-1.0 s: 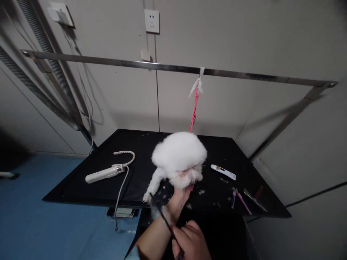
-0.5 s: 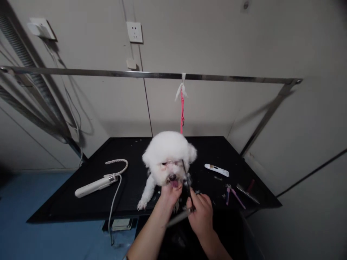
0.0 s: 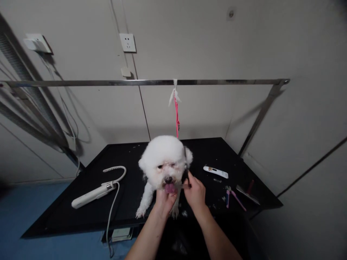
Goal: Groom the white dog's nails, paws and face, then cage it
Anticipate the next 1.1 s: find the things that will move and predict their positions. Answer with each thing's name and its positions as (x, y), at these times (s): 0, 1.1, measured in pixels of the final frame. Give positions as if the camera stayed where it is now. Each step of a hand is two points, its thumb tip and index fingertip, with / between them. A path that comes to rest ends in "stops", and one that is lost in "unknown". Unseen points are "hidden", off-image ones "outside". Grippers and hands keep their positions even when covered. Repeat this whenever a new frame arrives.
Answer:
grooming scissors: (186, 166) (211, 196)
left hand: (170, 174)/(169, 182) (181, 179)/(179, 177)
right hand: (190, 182)/(188, 172) (194, 200)/(190, 195)

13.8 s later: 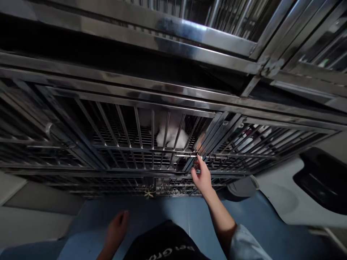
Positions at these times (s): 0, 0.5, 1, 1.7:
left hand: (131, 210)/(130, 216) (116, 217)/(116, 223) unknown
right hand: (194, 168)/(196, 156) (194, 165)/(199, 155) (191, 165)/(200, 152) (191, 165)/(202, 150)

